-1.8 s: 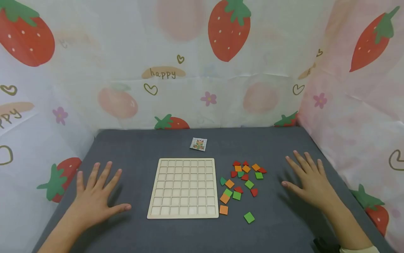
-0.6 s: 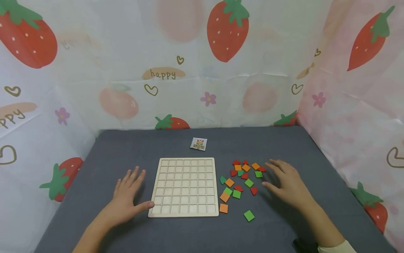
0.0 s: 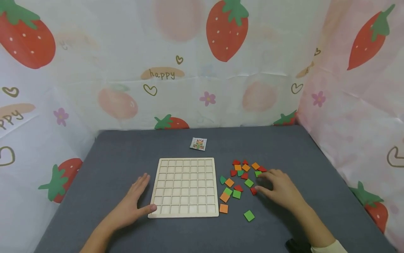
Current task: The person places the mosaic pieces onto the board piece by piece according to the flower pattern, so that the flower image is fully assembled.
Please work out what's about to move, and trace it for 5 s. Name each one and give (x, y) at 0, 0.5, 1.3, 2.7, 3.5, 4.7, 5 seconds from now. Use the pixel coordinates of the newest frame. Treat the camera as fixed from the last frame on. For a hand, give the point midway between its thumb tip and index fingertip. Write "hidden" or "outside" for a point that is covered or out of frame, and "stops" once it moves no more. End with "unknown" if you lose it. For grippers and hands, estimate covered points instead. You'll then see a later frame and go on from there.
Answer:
red quarter-circle mosaic tile: (254, 191) (254, 191) (254, 191) (253, 188) (252, 188) (232, 170) (220, 164)
left hand: (155, 186) (157, 193) (158, 195) stops
right hand: (251, 180) (247, 184) (247, 186) (247, 185) (245, 187) (229, 171) (215, 165)

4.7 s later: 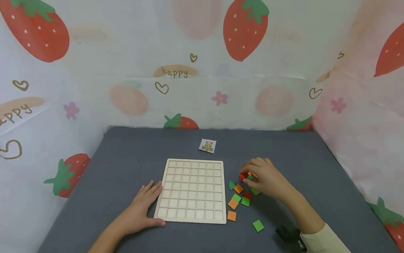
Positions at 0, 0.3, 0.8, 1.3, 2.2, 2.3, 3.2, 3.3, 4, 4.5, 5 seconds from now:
red quarter-circle mosaic tile: (242, 176) (230, 169) (214, 165) (204, 165) (201, 170) stops
right hand: (238, 176) (225, 169) (210, 165) (201, 165) (197, 167) stops

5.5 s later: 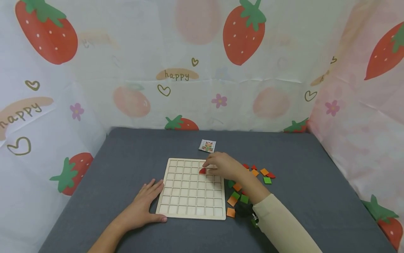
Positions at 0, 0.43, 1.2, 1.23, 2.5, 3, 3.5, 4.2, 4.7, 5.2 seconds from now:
red triangular mosaic tile: (254, 167) (254, 167) (254, 167) (254, 167) (254, 167) (254, 167) (254, 167) (254, 166) (249, 162) (239, 162)
right hand: (203, 167) (212, 164) (234, 159) (235, 159) (248, 165) (247, 166) (247, 166) (247, 164) (243, 161) (234, 160)

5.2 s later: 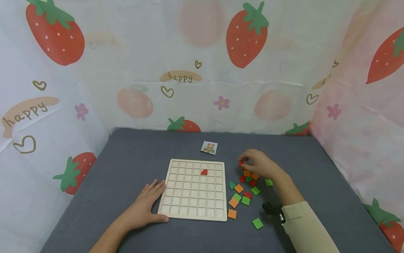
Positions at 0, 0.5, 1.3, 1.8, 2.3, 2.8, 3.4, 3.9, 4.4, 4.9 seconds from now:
red triangular mosaic tile: (241, 164) (228, 161) (210, 163) (200, 165) (197, 168) (195, 171) stops
right hand: (235, 162) (224, 160) (207, 161) (197, 163) (194, 166) (192, 168) stops

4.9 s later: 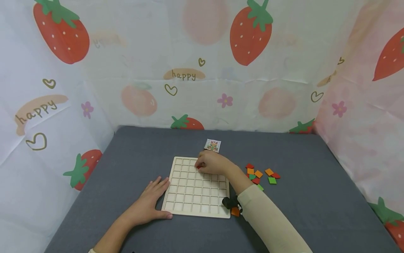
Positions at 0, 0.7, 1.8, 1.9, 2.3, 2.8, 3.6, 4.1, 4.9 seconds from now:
right hand: (194, 166) (196, 165) (231, 155) (234, 156) (241, 154) (243, 156) (243, 163) stops

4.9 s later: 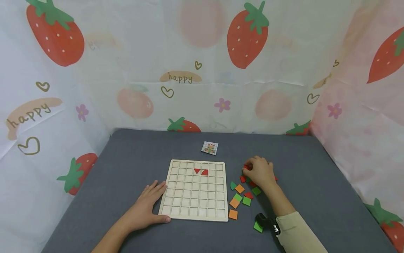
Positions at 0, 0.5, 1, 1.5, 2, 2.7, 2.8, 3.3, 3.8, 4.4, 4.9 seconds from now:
red quarter-circle mosaic tile: (246, 167) (245, 165) (244, 165) (239, 165) (228, 165) (210, 163) (208, 163) (194, 166) (189, 169) stops
right hand: (239, 165) (237, 163) (237, 162) (233, 162) (224, 162) (206, 160) (204, 161) (192, 164) (187, 166) stops

